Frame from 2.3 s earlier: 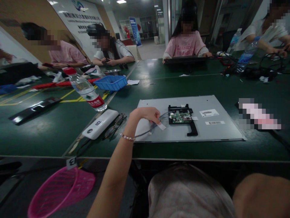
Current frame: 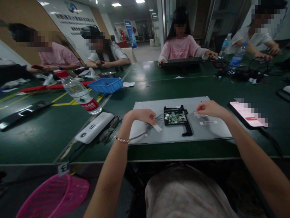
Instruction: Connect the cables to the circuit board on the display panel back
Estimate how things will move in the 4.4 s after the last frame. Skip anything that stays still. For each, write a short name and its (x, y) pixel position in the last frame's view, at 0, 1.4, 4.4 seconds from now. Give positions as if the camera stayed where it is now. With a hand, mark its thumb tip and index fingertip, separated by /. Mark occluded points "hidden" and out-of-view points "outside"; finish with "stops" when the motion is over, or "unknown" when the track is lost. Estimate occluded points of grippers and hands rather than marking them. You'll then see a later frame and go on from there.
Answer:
long white tape strip: (157, 127) (146, 115) (146, 115)
small white tape piece: (179, 107) (183, 99) hidden
left hand: (156, 125)/(151, 123) (144, 109)/(145, 111) (200, 116)/(204, 110)
right hand: (198, 113)/(198, 113) (183, 100)/(182, 101) (184, 107)/(181, 109)

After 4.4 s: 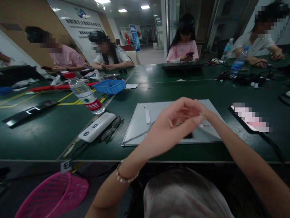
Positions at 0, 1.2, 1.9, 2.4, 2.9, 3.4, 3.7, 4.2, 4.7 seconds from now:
small white tape piece: hidden hidden hidden hidden hidden (197, 116) (197, 116) (195, 118) (190, 120)
small white tape piece: hidden (182, 104) (180, 106) (179, 109) stops
left hand: (198, 118)/(202, 112) (170, 124)/(172, 104) (168, 128)/(171, 106) stops
right hand: (185, 109)/(182, 111) (183, 106)/(183, 107) (182, 106)/(179, 106) (181, 110)/(179, 111) (180, 110)/(178, 112) (193, 108)/(190, 108) (198, 117)/(195, 115) (198, 118)/(196, 118) (191, 120)/(189, 120)

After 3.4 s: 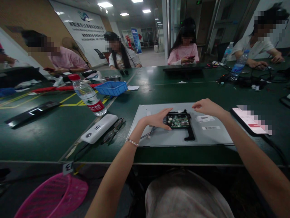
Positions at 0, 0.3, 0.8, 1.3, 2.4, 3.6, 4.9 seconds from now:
small white tape piece: (198, 118) (199, 118) (197, 120) (192, 122) (190, 121) (192, 121) (192, 122)
right hand: (195, 110)/(192, 109) (199, 119)/(197, 117) (200, 120)/(198, 120) (193, 122)/(191, 122) (190, 122)/(188, 121) (192, 122)/(189, 119) (193, 122)/(191, 121)

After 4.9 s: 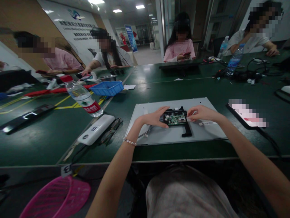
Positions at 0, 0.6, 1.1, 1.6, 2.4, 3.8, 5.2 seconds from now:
long white tape strip: hidden hidden hidden hidden (147, 117) (153, 125) (154, 125)
left hand: (168, 128)/(170, 107) (168, 128)/(170, 107) (168, 128)/(170, 107) (168, 128)/(170, 107) (147, 112)/(150, 109) (154, 127)/(153, 121) (113, 130)/(111, 130)
right hand: (189, 119)/(188, 118) (186, 119)/(187, 118) (185, 118)/(186, 118) (186, 117)/(186, 117) (187, 112)/(186, 114) (187, 111)/(185, 113) (187, 111)/(184, 112)

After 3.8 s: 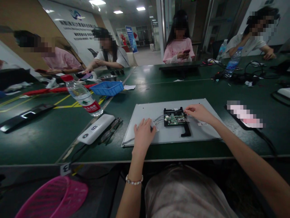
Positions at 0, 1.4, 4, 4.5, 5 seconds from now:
left hand: (154, 127)/(153, 121) (114, 130)/(112, 129) unknown

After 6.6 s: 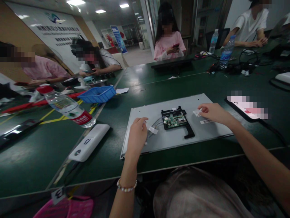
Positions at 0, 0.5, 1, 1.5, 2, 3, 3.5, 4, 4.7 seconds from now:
thin-framed eyeglasses: hidden hidden hidden hidden hidden hidden hidden (197, 180) (167, 140)
long white tape strip: (152, 129) (147, 123) hidden hidden hidden (147, 122) stops
left hand: (144, 123)/(150, 120) (141, 119)/(148, 114) (150, 118)/(151, 111) (156, 121)/(157, 114) (156, 121)/(156, 114) unknown
right hand: (200, 113)/(197, 111) (188, 113)/(183, 104) (173, 112)/(169, 111) (175, 110)/(172, 110) (177, 110)/(175, 110) unknown

